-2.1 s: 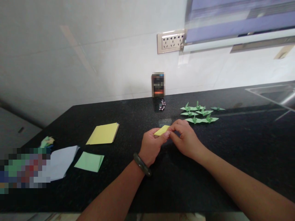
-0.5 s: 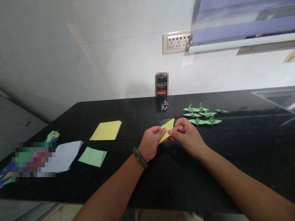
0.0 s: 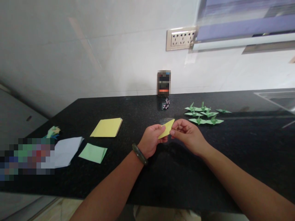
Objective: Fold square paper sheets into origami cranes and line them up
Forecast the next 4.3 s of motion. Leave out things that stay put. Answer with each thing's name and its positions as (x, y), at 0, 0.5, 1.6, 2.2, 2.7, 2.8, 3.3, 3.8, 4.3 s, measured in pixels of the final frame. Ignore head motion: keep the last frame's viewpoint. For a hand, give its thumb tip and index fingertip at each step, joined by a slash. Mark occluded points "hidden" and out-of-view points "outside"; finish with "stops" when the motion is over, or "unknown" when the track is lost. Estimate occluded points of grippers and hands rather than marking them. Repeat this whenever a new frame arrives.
partly folded yellow origami paper: (167, 128) (168, 128) (168, 131) (168, 129) (170, 128) (169, 126) (170, 132) (171, 133) (172, 135)
left hand: (167, 126)/(167, 132) (169, 127)/(168, 132) (171, 127)/(170, 133) (174, 132)/(172, 131) (173, 131)/(173, 127) (171, 130)/(170, 125) (173, 130)/(171, 126) (175, 132)/(173, 133) (173, 133)/(174, 134)
right hand: (170, 131)/(173, 128) (171, 133)/(167, 130) (170, 132)/(170, 133) (171, 130)/(173, 129) (177, 125)/(173, 123) (180, 126)/(175, 118) (175, 129)/(174, 132) (174, 130)/(171, 130) (179, 133)/(171, 134)

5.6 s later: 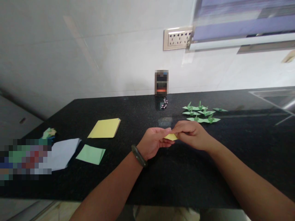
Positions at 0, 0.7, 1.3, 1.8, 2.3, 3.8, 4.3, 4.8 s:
partly folded yellow origami paper: (170, 136) (170, 132) (171, 135) (168, 131) (168, 130) (169, 123) (170, 126) (171, 127)
left hand: (171, 129)/(174, 135) (170, 130)/(169, 131) (173, 131)/(171, 133) (166, 128)/(166, 130) (165, 128)/(165, 129) (171, 130)/(168, 127) (169, 129)/(169, 127) (169, 127)/(169, 125)
right hand: (177, 133)/(169, 137) (172, 131)/(172, 133) (173, 130)/(174, 136) (172, 135)/(168, 133) (172, 134)/(168, 133) (170, 127)/(172, 125) (169, 128)/(170, 129) (168, 130)/(169, 129)

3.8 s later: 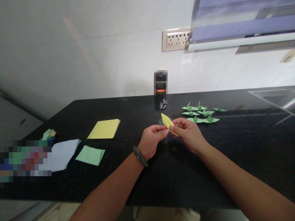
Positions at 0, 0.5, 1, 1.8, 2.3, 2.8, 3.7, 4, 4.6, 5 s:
partly folded yellow origami paper: (168, 123) (170, 127) (171, 127) (170, 128) (168, 129) (170, 127) (171, 132) (170, 130) (173, 127) (175, 126)
left hand: (170, 130)/(167, 128) (168, 129)/(168, 128) (168, 127)/(169, 126) (165, 128)/(166, 130) (161, 123)/(168, 129) (167, 128)/(167, 131) (169, 131)/(169, 136) (168, 129)/(168, 135) (169, 127)/(174, 137) (176, 137)/(176, 141)
right hand: (169, 127)/(171, 125) (168, 129)/(169, 129) (167, 130)/(168, 129) (166, 131)/(166, 131) (167, 130)/(168, 130) (166, 130)/(166, 131) (171, 124)/(173, 134) (170, 125)/(171, 131) (170, 125)/(172, 129) (171, 124)/(174, 128)

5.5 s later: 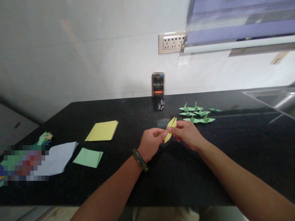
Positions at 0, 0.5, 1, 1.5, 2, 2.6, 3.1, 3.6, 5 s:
partly folded yellow origami paper: (170, 130) (166, 126) (163, 125) (164, 126) (164, 126) (165, 127) (165, 125) (164, 125) (165, 127)
left hand: (170, 133)/(170, 134) (164, 128)/(163, 126) (166, 129)/(163, 129) (166, 130)/(163, 129) (166, 131)/(163, 130) (167, 131)/(165, 131) (165, 133)/(168, 132) (162, 131)/(166, 131) (162, 132)/(165, 131)
right hand: (167, 128)/(171, 133) (167, 129)/(169, 133) (168, 127)/(167, 128) (167, 128)/(168, 129) (169, 127)/(167, 126) (168, 129)/(168, 131) (168, 129)/(167, 134) (167, 130)/(163, 132) (169, 131)/(168, 133)

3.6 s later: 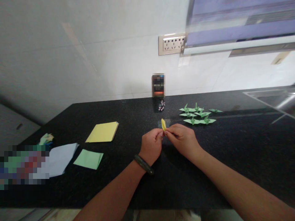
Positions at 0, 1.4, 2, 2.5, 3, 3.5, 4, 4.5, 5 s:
partly folded yellow origami paper: (164, 126) (166, 128) (169, 127) (170, 128) (168, 130) (166, 131) (166, 130) (165, 133) (164, 133)
right hand: (167, 131)/(163, 133) (169, 133)/(168, 135) (167, 132)/(165, 132) (169, 132)/(166, 133) (168, 134)/(166, 135) (168, 134)/(169, 136) (167, 133)/(169, 135) (167, 132)/(169, 135) (166, 132)/(166, 134)

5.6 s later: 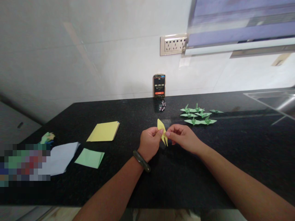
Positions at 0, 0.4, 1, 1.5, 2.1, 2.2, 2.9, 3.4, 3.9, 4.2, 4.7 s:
partly folded yellow origami paper: (163, 132) (164, 132) (164, 132) (160, 129) (163, 131) (163, 131) (160, 129) (167, 136) (169, 137) (171, 140) (172, 137)
left hand: (164, 130)/(162, 140) (166, 130)/(165, 140) (166, 131)/(164, 141) (161, 127)/(160, 137) (166, 130)/(164, 139) (166, 130)/(164, 140) (160, 125)/(158, 136) (169, 133)/(167, 141) (170, 137)/(170, 141) (173, 138)/(171, 143) (176, 140)/(173, 140)
right hand: (165, 134)/(167, 136) (165, 136)/(169, 142) (167, 141)/(172, 143) (167, 138)/(168, 141) (163, 139)/(166, 144) (162, 139)/(167, 144) (166, 147)/(168, 147) (169, 133)/(169, 133) (166, 134)/(169, 137) (169, 127)/(173, 138) (172, 123)/(176, 133)

